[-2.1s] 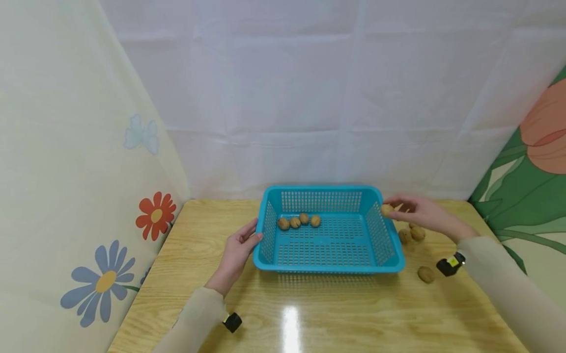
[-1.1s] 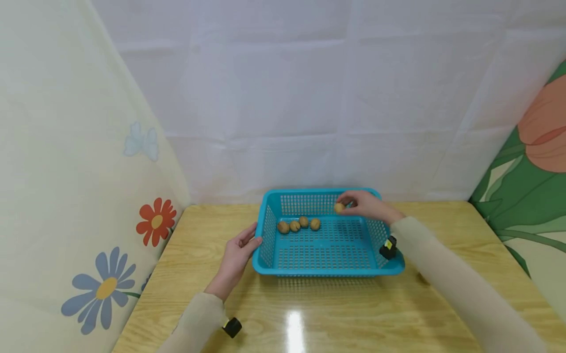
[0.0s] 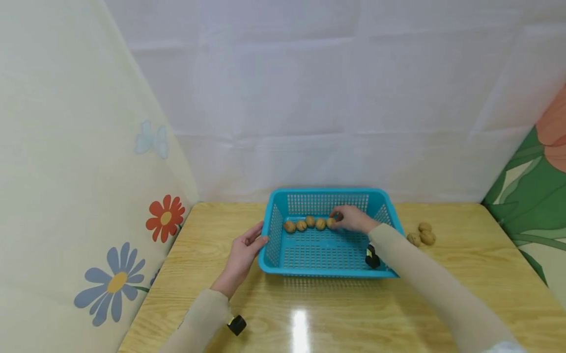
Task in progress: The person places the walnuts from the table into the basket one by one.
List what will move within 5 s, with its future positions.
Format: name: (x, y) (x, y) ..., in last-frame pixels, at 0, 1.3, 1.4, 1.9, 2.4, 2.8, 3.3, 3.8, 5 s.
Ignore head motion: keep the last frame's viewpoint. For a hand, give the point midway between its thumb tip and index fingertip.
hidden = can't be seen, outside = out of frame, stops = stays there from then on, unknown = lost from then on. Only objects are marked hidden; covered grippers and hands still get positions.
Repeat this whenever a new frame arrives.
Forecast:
brown walnut: (428, 238) (428, 238) (428, 238) (428, 238) (428, 238) (427, 241) (429, 242) (428, 234) (371, 216)
right hand: (320, 222) (370, 218) (378, 219) (409, 231) (419, 237) (418, 241) (419, 241) (417, 233) (361, 217)

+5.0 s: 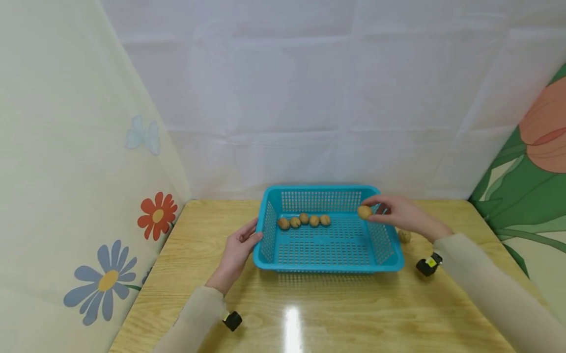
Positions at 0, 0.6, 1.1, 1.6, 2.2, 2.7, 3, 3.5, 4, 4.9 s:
brown walnut: (364, 212) (321, 211) (301, 222) (291, 234) stops
right hand: (354, 213) (311, 212) (290, 223) (279, 235) (289, 223) (310, 216) (332, 214) (372, 218) (396, 224) (393, 235)

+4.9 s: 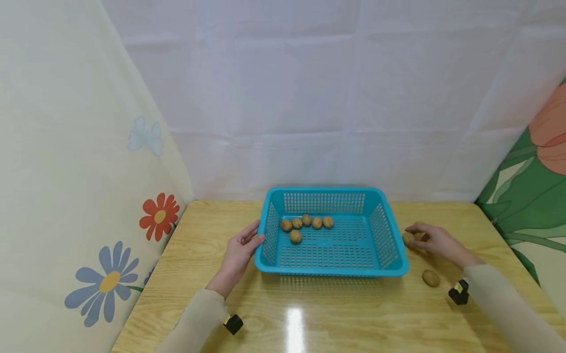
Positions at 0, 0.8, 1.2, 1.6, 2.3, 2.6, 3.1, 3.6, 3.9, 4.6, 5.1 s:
brown walnut: (409, 238) (413, 229) (406, 221) (386, 216) (341, 213) (326, 220) (308, 233) stops
right hand: (397, 238) (402, 228) (395, 221) (375, 217) (330, 214) (314, 219) (296, 232) (295, 235) (301, 225) (334, 216) (370, 225)

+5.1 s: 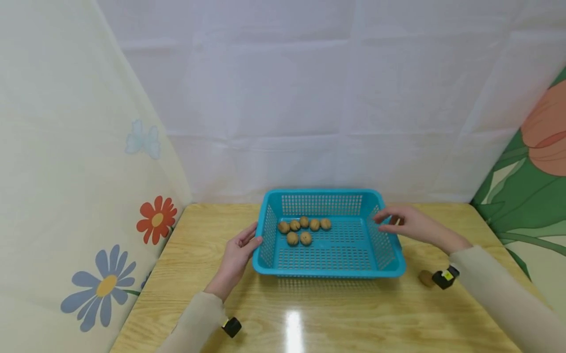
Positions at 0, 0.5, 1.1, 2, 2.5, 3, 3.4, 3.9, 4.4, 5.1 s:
brown walnut: (426, 278) (426, 278) (427, 278) (425, 266) (418, 250) (389, 235) (362, 228) (336, 223) (322, 226) (314, 235)
right hand: (367, 226) (394, 243) (414, 275) (415, 266) (408, 248) (379, 235) (352, 228) (325, 224) (311, 226) (303, 235)

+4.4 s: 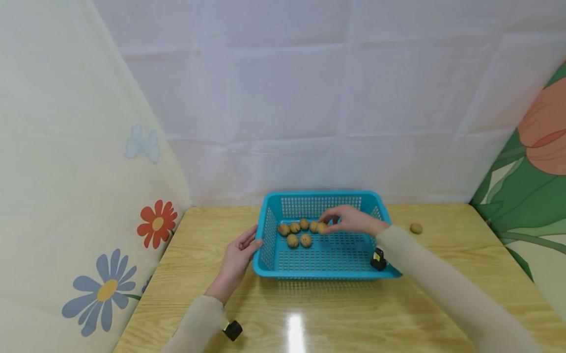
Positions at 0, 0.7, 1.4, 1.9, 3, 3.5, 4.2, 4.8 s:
brown walnut: (322, 227) (314, 237) stops
brown walnut: (416, 228) (416, 228) (416, 228) (416, 228) (416, 228) (415, 227) (414, 232) (404, 225)
right hand: (311, 228) (303, 238) (307, 231) (328, 216) (395, 222) (403, 224) (404, 231) (393, 225)

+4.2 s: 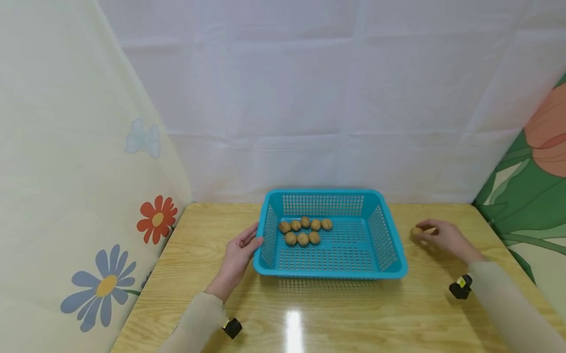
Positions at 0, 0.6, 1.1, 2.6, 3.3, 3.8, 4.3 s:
brown walnut: (417, 232) (407, 225) (377, 217) (325, 234) stops
right hand: (406, 231) (396, 225) (368, 219) (314, 235) (328, 215) (383, 219) (405, 232)

